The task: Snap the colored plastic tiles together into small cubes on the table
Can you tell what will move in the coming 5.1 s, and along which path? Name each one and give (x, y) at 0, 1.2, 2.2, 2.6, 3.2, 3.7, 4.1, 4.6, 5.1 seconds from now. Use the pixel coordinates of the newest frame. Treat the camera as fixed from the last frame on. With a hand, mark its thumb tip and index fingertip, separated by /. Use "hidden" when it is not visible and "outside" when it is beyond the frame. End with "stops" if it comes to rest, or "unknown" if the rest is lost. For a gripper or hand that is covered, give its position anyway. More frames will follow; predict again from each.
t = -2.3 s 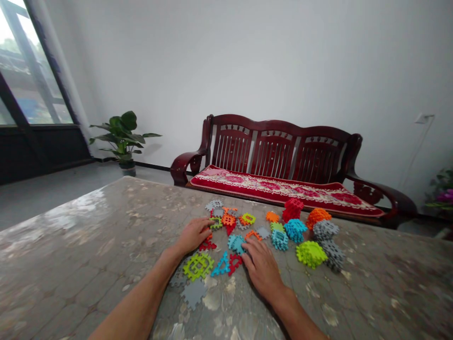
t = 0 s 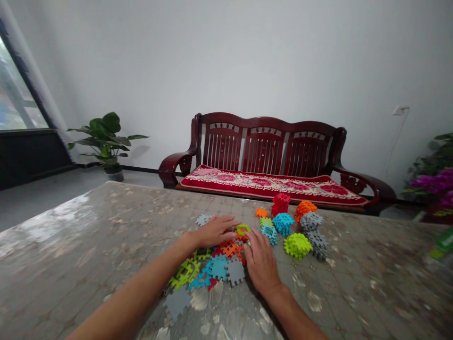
orange window tile: (231, 249) (244, 261) stops
solid orange tile: hidden (203, 257) (212, 262) (215, 240) stops
green arch frame tile: (183, 275) (199, 297) (206, 321) (209, 317) (203, 303) (202, 294) (201, 287) (183, 275) (183, 275)
green square frame tile: (192, 271) (210, 293) (218, 315) (222, 313) (216, 285) (220, 277) stops
green arch frame tile: (203, 254) (208, 270) (226, 260) stops
orange frame tile: hidden (254, 272) (262, 278) (262, 277) stops
solid gray tile: (177, 303) (177, 303) (177, 303) (177, 303) hidden hidden hidden (204, 307) (206, 306)
solid gray tile: (236, 271) (264, 304) stops
light blue square tile: (219, 266) (233, 290) (246, 290) stops
blue triangle tile: (202, 279) (217, 315) (231, 301) stops
left hand: (234, 235)/(239, 224) (221, 230)/(224, 226) (228, 226)/(232, 222) (214, 222)/(217, 216) (211, 221)/(213, 217) (210, 218)/(212, 215) (210, 218)/(212, 215) (210, 219)/(212, 215) (213, 223)/(215, 219)
right hand: (247, 245)/(244, 233) (256, 253)/(250, 250) (263, 252)/(255, 254) (236, 316)/(232, 267) (217, 311)/(212, 298) outside/(167, 328) outside/(177, 337) (210, 276)/(206, 271) (274, 255)/(267, 241)

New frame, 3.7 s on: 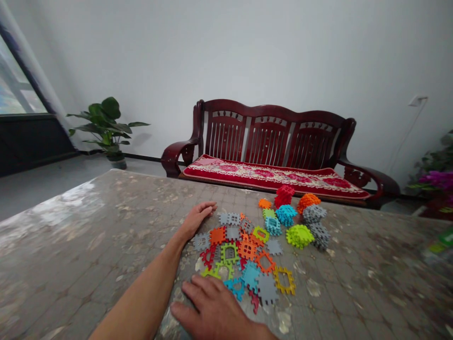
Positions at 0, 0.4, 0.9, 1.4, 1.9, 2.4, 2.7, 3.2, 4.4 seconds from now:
green arch frame tile: (207, 277) (206, 271) (191, 260) stops
solid gray tile: hidden hidden (208, 290) (220, 292) stops
stack of dark gray tiles: (319, 236) (319, 236) (319, 236) (319, 236) (319, 237) (317, 236) (319, 235) (327, 235) (330, 235)
right hand: outside/(176, 306) outside/(185, 313) (215, 262)/(211, 257) (277, 244)/(270, 231) (321, 250)/(328, 229) (316, 242)/(319, 229) (319, 241)/(322, 229) (328, 247)/(331, 228) (304, 239)/(306, 222)

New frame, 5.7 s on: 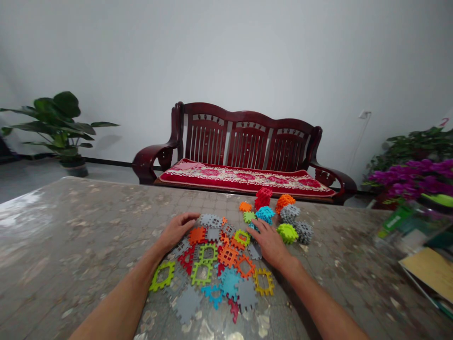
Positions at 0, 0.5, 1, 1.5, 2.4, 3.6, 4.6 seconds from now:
orange window tile: (228, 255) (228, 255) (228, 255) (242, 263) (238, 257) (220, 276) (220, 276)
solid orange tile: (197, 234) (197, 234) (207, 237) (217, 239) (210, 238) stops
green arch frame tile: (163, 276) (163, 276) (163, 276) (179, 295) (173, 296) stops
green square frame tile: (202, 273) (202, 273) (202, 273) (218, 297) (214, 298) stops
green arch frame tile: (208, 253) (208, 253) (208, 253) (222, 262) (205, 267) stops
yellow frame tile: (263, 281) (263, 281) (265, 283) (256, 276) hidden hidden hidden
solid gray tile: (247, 295) (247, 295) (247, 295) (257, 303) (249, 293) (247, 298) (247, 298)
light blue square tile: (230, 281) (230, 281) (230, 281) (241, 292) (237, 282) (231, 296) (231, 296)
left hand: (197, 221)/(200, 218) (198, 221)/(200, 217) (212, 230)/(217, 220) (218, 222)/(222, 216) (201, 230)/(202, 226) (194, 227)/(198, 222) (194, 224)/(196, 225)
right hand: (262, 239)/(246, 229) (268, 242)/(251, 233) (265, 248)/(252, 236) (255, 247)/(249, 237) (251, 245)/(244, 234) (233, 252)/(228, 252) (232, 253)/(224, 249)

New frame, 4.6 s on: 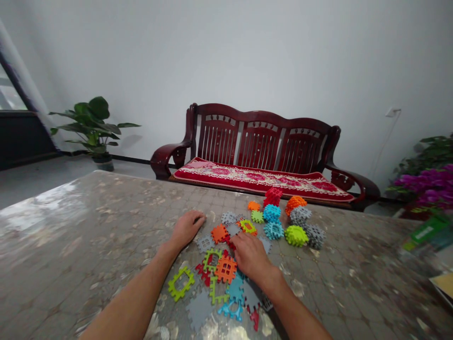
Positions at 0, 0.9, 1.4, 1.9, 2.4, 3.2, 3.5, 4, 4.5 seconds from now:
red square tile: (233, 243) (246, 231) (247, 234) (247, 235) (254, 237) (255, 236) (254, 235) (275, 197) (279, 186)
right hand: (239, 250)/(231, 246) (253, 228)/(250, 218) (253, 239)/(247, 223) (253, 232)/(247, 226) (260, 238)/(253, 227) (261, 246)/(249, 229) (261, 245)/(250, 228) (277, 204)/(274, 192) (277, 191)/(278, 184)

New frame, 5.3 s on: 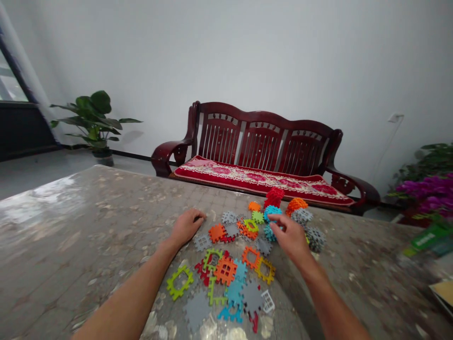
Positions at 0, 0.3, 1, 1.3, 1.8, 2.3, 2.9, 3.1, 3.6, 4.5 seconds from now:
red window tile: (227, 238) (227, 238) (227, 238) (228, 238) (227, 225) (222, 228) (225, 225) (224, 225) (228, 233) (254, 213)
solid orange tile: (217, 232) (217, 232) (219, 234) (219, 235) (211, 223) (213, 227) (215, 232) (211, 231) stops
left hand: (202, 219)/(205, 219) (202, 219)/(206, 219) (222, 247)/(229, 226) (222, 243)/(230, 230) (218, 225)/(223, 225) (220, 220)/(220, 226) (222, 218)/(220, 226) (221, 217)/(220, 222) (228, 222)/(222, 231) (214, 212)/(216, 217)
right hand: (272, 221)/(267, 215) (260, 249)/(254, 240) (253, 252)/(245, 250) (253, 252)/(245, 250) (253, 251)/(245, 250) (253, 251)/(245, 250) (252, 253)/(246, 249) (252, 253)/(245, 249) (243, 251)/(242, 229) (255, 222)/(258, 206)

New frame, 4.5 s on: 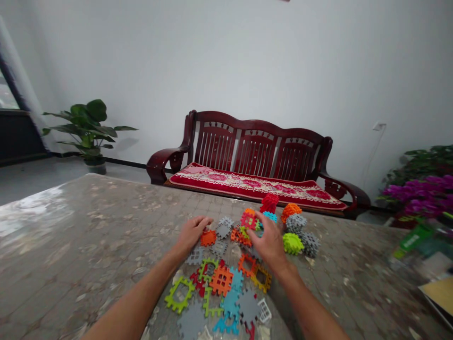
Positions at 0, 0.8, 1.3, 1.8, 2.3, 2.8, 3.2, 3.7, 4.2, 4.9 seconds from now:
orange window tile: (222, 280) (222, 280) (222, 280) (222, 280) (218, 280) (234, 251) (233, 255) (233, 259) (231, 263) (231, 263)
red window tile: (249, 220) (274, 195) (271, 197) stops
green arch frame tile: (208, 270) (208, 270) (208, 270) (208, 270) (208, 268) (219, 249) stops
left hand: (210, 220)/(212, 225) (200, 226)/(205, 227) stops
right hand: (251, 228)/(254, 212) (274, 197)/(280, 188) (277, 198)/(282, 187) (241, 251)/(234, 243) (212, 286)/(208, 262) (231, 252)/(231, 233) (244, 253)/(239, 241) (240, 259)/(231, 244) (255, 251)/(244, 237) (246, 245)/(243, 233)

